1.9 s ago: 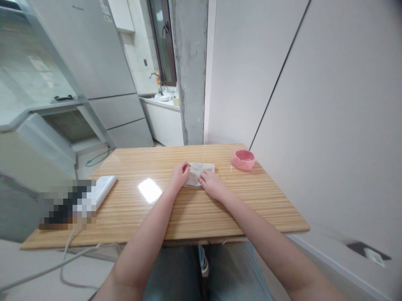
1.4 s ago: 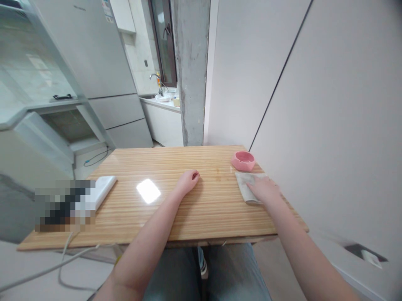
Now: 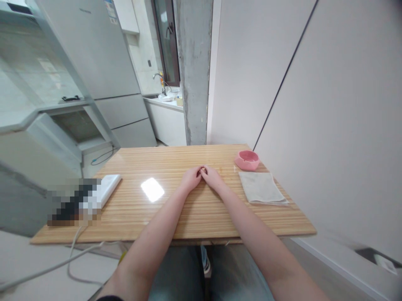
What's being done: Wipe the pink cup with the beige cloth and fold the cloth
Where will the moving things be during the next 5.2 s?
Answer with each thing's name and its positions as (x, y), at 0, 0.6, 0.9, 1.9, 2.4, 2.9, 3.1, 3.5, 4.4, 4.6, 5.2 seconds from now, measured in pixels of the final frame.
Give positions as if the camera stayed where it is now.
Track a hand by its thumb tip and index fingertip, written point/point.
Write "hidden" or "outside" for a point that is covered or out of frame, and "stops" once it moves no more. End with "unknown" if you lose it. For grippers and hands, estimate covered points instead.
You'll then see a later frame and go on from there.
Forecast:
pink ashtray-like cup: (247, 161) (246, 157) (211, 156) (135, 165) (136, 164) (135, 168) stops
beige cloth: (261, 187) (261, 187) (261, 187) (261, 187) (263, 185) (185, 194) (139, 194) (127, 197) stops
left hand: (202, 173)/(205, 171) (202, 170)/(202, 175) (200, 170)/(199, 158) (145, 170)/(139, 168) (148, 166)/(137, 160) (175, 188)/(168, 172) (129, 193)/(130, 178) (164, 174)/(167, 170) (208, 170)/(214, 165) stops
right hand: (202, 170)/(199, 168) (239, 163)/(241, 159) (209, 164)/(210, 165) (210, 163)/(209, 163) (242, 180)/(244, 175) (190, 178)/(190, 166) (202, 175)/(200, 166) (209, 164)/(206, 158) (208, 166)/(204, 165) stops

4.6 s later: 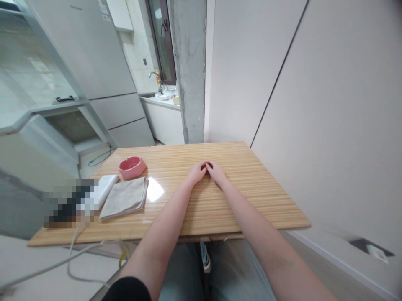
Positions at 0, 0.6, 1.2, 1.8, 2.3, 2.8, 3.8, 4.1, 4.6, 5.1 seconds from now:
pink ashtray-like cup: (133, 167) (133, 167) (133, 167) (132, 164) (194, 161) (201, 165) (202, 166) (200, 166) (196, 166) (194, 158)
beige cloth: (125, 197) (125, 197) (125, 197) (125, 197) (125, 197) (125, 197) (187, 194) (206, 174) (204, 161) (201, 159)
left hand: (206, 168)/(211, 163) (206, 168)/(212, 163) (208, 170)/(213, 164) (147, 165)/(140, 166) (199, 170)/(199, 169) (204, 174)/(207, 168) (179, 191)/(183, 173) (200, 156)/(199, 146) (196, 165)/(197, 162) (194, 159)/(187, 154)
right hand: (206, 165)/(202, 164) (206, 165)/(202, 164) (206, 165)/(204, 164) (206, 165)/(204, 164) (208, 158)/(206, 156) (208, 160)/(205, 157) (211, 155)/(209, 151) (208, 161)/(205, 161) (200, 172)/(201, 172) (195, 171)/(197, 166)

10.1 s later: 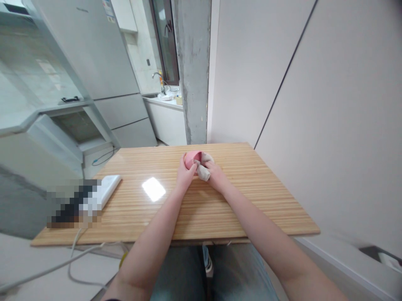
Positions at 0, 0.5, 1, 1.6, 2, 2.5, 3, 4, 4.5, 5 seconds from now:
left hand: (197, 163)/(187, 154) (197, 163)/(187, 153) (195, 163)/(190, 155) (196, 164)/(189, 153) (196, 163)/(185, 153) (195, 162)/(184, 155) (196, 161)/(182, 154) (196, 160)/(191, 158) (193, 159)/(189, 159) (186, 158)/(186, 157)

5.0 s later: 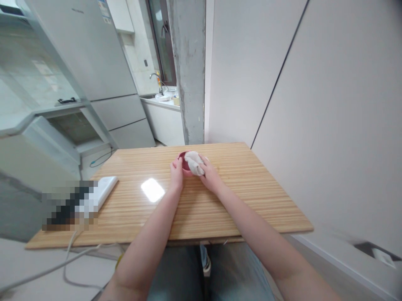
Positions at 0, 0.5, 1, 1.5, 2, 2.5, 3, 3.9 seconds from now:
pink ashtray-like cup: (185, 164) (196, 168) (194, 169) (191, 168) (198, 169) (192, 163) (191, 162) (191, 167)
beige cloth: (195, 163) (206, 161) (203, 160) (202, 163) (206, 159) (202, 160) stops
left hand: (182, 158)/(182, 158) (193, 161)/(195, 159) (191, 160)/(198, 158) (187, 157)/(195, 154) (197, 164)/(200, 159) (189, 157)/(194, 151) (186, 157)/(195, 155) (188, 158)/(191, 153)
right hand: (199, 173)/(192, 162) (207, 165)/(202, 156) (205, 167)/(201, 157) (203, 171)/(197, 162) (208, 165)/(205, 155) (201, 168)/(198, 160) stops

